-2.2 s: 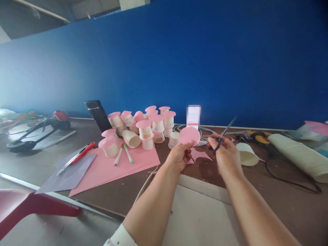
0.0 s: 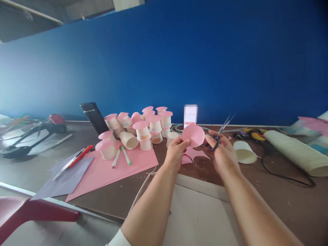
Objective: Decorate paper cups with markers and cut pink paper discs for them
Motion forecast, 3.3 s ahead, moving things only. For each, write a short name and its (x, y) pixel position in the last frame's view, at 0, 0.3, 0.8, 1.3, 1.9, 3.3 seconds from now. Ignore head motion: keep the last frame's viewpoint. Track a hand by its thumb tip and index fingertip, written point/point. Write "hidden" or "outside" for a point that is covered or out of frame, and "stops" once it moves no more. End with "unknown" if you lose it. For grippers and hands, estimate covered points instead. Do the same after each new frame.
pink paper disc: (193, 135) (197, 139) (193, 139) (188, 136) (180, 134) (176, 134)
black-handled scissors: (219, 133) (221, 133) (213, 134) (201, 138) (198, 141) (191, 143)
left hand: (192, 138)/(190, 140) (195, 140)/(192, 142) (193, 139)/(191, 138) (189, 137)/(187, 136) (182, 134)/(178, 133) (178, 133)/(174, 133)
right hand: (205, 135)/(209, 131) (206, 135)/(210, 130) (199, 139)/(204, 133) (191, 143)/(193, 138) (191, 143)/(190, 138) (186, 146)/(185, 142)

